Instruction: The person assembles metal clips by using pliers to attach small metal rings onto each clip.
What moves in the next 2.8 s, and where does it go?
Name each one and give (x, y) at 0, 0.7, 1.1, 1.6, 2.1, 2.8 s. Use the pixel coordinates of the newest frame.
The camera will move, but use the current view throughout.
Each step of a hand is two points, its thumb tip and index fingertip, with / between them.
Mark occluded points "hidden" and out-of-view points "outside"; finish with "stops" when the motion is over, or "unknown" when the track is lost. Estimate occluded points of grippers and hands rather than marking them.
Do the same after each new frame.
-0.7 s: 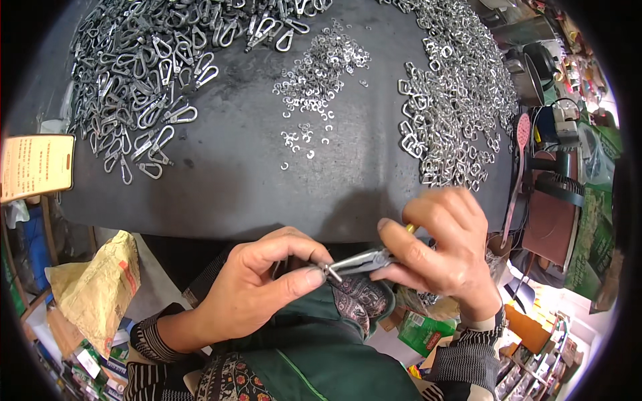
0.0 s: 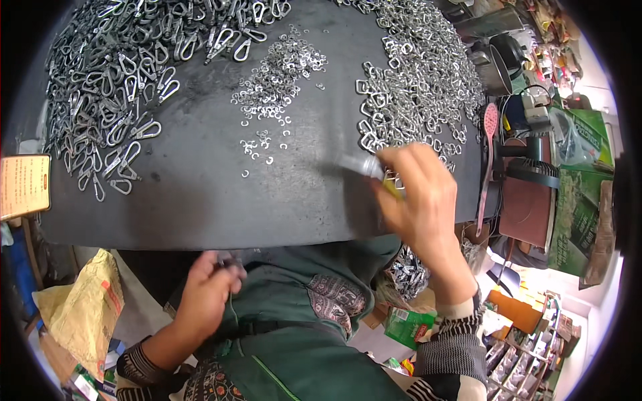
yellow-handled pliers: (373, 167) (347, 210) (340, 253) (303, 184) (299, 193) (318, 271)
metal snap clip: (230, 263) (274, 251) (274, 257) (269, 285) (241, 270) (264, 285)
metal swivel eye ring: hidden (299, 234) (291, 243) (284, 280) (255, 265) (281, 281)
small open C-shaped ring: (245, 174) (245, 174) (245, 174) (245, 174) (237, 195) (261, 285)
left hand: (233, 271)/(238, 250) (271, 258)/(279, 228) (272, 263)/(277, 229) (266, 289)/(276, 276) (237, 276)/(249, 264) (166, 199)/(160, 166)
right hand: (365, 193)/(372, 177) (305, 232)/(308, 222) (292, 245)/(301, 237) (307, 201)/(317, 172) (303, 209)/(316, 176) (319, 284)/(328, 255)

